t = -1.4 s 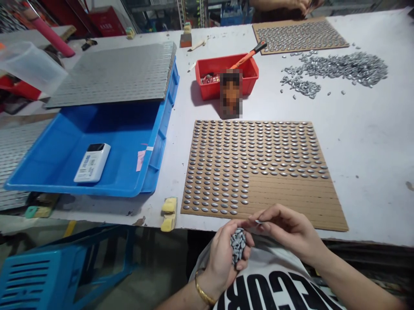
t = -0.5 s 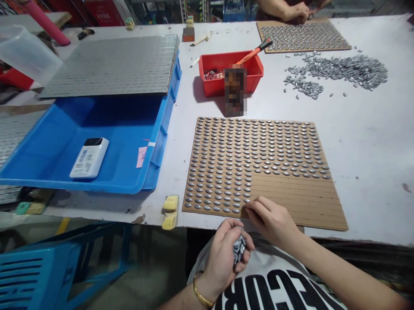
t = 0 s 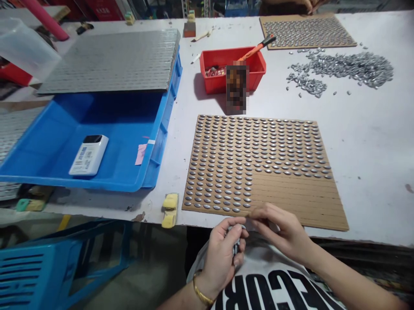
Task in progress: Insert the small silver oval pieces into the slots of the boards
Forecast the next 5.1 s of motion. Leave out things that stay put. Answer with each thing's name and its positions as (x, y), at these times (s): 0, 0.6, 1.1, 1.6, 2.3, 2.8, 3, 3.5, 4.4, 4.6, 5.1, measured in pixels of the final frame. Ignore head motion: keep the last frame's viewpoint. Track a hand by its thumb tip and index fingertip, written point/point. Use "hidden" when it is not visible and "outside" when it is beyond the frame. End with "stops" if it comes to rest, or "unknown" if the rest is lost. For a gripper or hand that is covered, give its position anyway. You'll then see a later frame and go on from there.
handful of silver oval pieces: (235, 245) (233, 237) (232, 233) (234, 245) (243, 225) (252, 206) (251, 204) (250, 205) (255, 209) (254, 212) (257, 213)
silver oval piece: hidden hidden hidden hidden hidden (272, 197) (269, 178) (265, 176) (258, 173) stops
left hand: (242, 226)/(242, 223) (251, 234)/(245, 235) (250, 230)/(243, 229) (232, 223)/(234, 223) (253, 209)/(246, 215) (270, 197)/(263, 195) (250, 185)/(256, 185) (262, 193)/(260, 191) (264, 191)/(262, 195) (257, 193)/(262, 194) (259, 195)/(257, 200)
right hand: (257, 224)/(249, 222) (254, 235)/(251, 235) (254, 233)/(249, 233) (256, 218)/(243, 215) (266, 223)/(259, 221) (282, 200)/(272, 199) (278, 185)/(270, 183) (265, 179)/(257, 180) (274, 198)/(263, 192) (276, 199)/(262, 188) (266, 185)/(255, 180)

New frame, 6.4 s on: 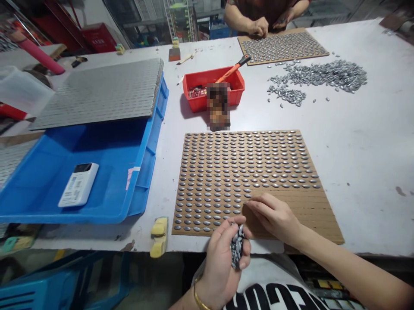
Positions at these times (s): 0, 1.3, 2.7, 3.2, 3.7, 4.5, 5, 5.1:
handful of silver oval pieces: (237, 245) (236, 246) (234, 237) (234, 247) (236, 246) (237, 254) (234, 248) (236, 248)
silver oval piece: hidden hidden (249, 232) (245, 212) stops
silver oval piece: hidden hidden hidden hidden (245, 234) (246, 218) stops
left hand: (235, 223)/(240, 219) (235, 224)/(243, 221) (249, 231)/(243, 232) (234, 224)/(235, 230) (241, 226)/(242, 235) (239, 232)/(242, 238) (244, 235)/(241, 239) (246, 235)/(243, 241)
right hand: (257, 207)/(246, 205) (260, 216)/(249, 215) (256, 234)/(251, 235) (255, 222)/(245, 217) (261, 246)/(246, 243) (258, 226)/(246, 222) (256, 241)/(249, 240) (256, 244)/(249, 243)

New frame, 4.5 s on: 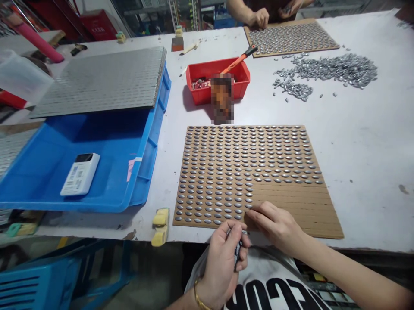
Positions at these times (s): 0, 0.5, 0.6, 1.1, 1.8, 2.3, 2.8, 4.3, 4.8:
handful of silver oval pieces: (237, 245) (235, 239) (236, 239) (224, 244) (234, 254) (238, 249) (219, 252) (250, 239) (251, 235)
silver oval piece: hidden (250, 229) (249, 228) (251, 221) (248, 218) (249, 218) (249, 218) hidden hidden
silver oval piece: hidden hidden hidden hidden hidden hidden hidden (259, 218) (257, 182)
left hand: (240, 224)/(242, 229) (245, 226)/(242, 231) (247, 227)/(244, 233) (220, 220)/(227, 220) (239, 230)/(246, 228) (255, 241)/(247, 250) (217, 227)/(226, 223) (251, 214)/(255, 221) (257, 213)/(259, 214)
right hand: (258, 219)/(246, 215) (257, 233)/(250, 231) (256, 235)/(250, 234) (265, 227)/(254, 223) (260, 229)/(247, 222) (262, 252)/(261, 257) (266, 233)/(253, 232) (272, 224)/(260, 219) (267, 190)/(257, 188)

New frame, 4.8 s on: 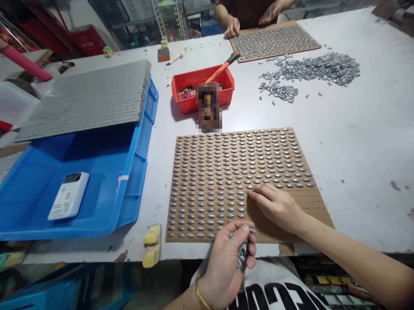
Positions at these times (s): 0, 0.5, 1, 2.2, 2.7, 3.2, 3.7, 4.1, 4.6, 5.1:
handful of silver oval pieces: (243, 251) (238, 245) (228, 237) (240, 245) (242, 250) (230, 249) (202, 250) (189, 259) (230, 261) (240, 242)
silver oval piece: hidden (249, 223) (251, 203) (251, 198) (251, 198) (251, 198) hidden hidden hidden hidden
left hand: (248, 227)/(251, 227) (247, 224)/(244, 223) (227, 215)/(230, 208) (252, 230)/(248, 229) (248, 227)/(249, 233) (230, 226)/(239, 226) (197, 227)/(203, 230) (183, 235)/(186, 236) (231, 238)/(241, 240) (253, 234)/(255, 239)
right hand: (259, 199)/(249, 197) (261, 220)/(251, 217) (264, 206)/(254, 204) (259, 229)/(256, 232) (262, 232)/(254, 232) (261, 211)/(250, 207) (242, 218)/(233, 213) (217, 213)/(221, 215) (246, 226)/(247, 230) (268, 242)/(256, 240)

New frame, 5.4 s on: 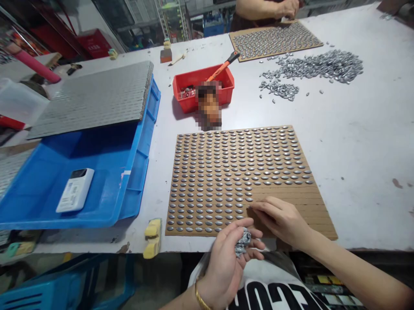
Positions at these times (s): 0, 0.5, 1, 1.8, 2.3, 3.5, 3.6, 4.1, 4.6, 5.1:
handful of silver oval pieces: (243, 242) (242, 246) (242, 246) (236, 244) (232, 241) (236, 243) (236, 244) (240, 257) (236, 247) (234, 251)
left hand: (242, 226)/(249, 221) (243, 227)/(247, 235) (246, 226)/(252, 234) (248, 231)/(249, 240) (243, 229)/(242, 238) (250, 235)/(249, 241) (249, 235)/(250, 241) (238, 237)/(244, 234) (248, 241)/(248, 230) (251, 245)/(247, 247)
right hand: (260, 211)/(252, 209) (256, 209)/(250, 210) (261, 242)/(249, 239) (262, 222)/(254, 219) (256, 216)/(249, 216) (264, 248)/(250, 245) (265, 246)/(252, 243) (258, 223)/(249, 221) (262, 230)/(251, 228) (258, 249)/(257, 257)

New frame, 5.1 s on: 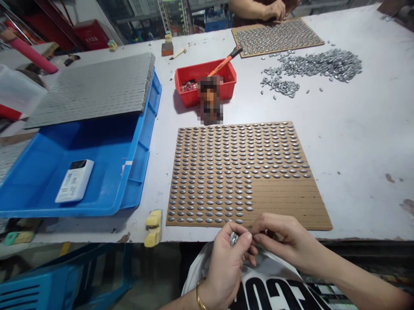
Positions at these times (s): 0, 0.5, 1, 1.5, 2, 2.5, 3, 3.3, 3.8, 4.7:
handful of silver oval pieces: (234, 239) (236, 239) (238, 245) (238, 247) (242, 250) (231, 245) (234, 246) (240, 235) (250, 228) (249, 217)
silver oval piece: hidden hidden hidden (245, 231) (249, 231) (249, 221) (250, 219) hidden hidden hidden
left hand: (251, 232)/(247, 235) (255, 237)/(246, 238) (237, 230)/(239, 224) (243, 232)/(244, 226) (246, 231)/(250, 231) (230, 229)/(232, 226) (239, 227)/(239, 236) (250, 222)/(250, 220) (252, 207)/(258, 211) (248, 204)/(251, 195)
right hand: (257, 236)/(255, 244) (257, 239)/(257, 246) (260, 223)/(248, 218) (261, 222)/(249, 219) (260, 238)/(248, 230) (260, 229)/(247, 225) (266, 224)/(255, 221) (270, 230)/(257, 224) (272, 219)/(258, 213) (266, 194)/(254, 188)

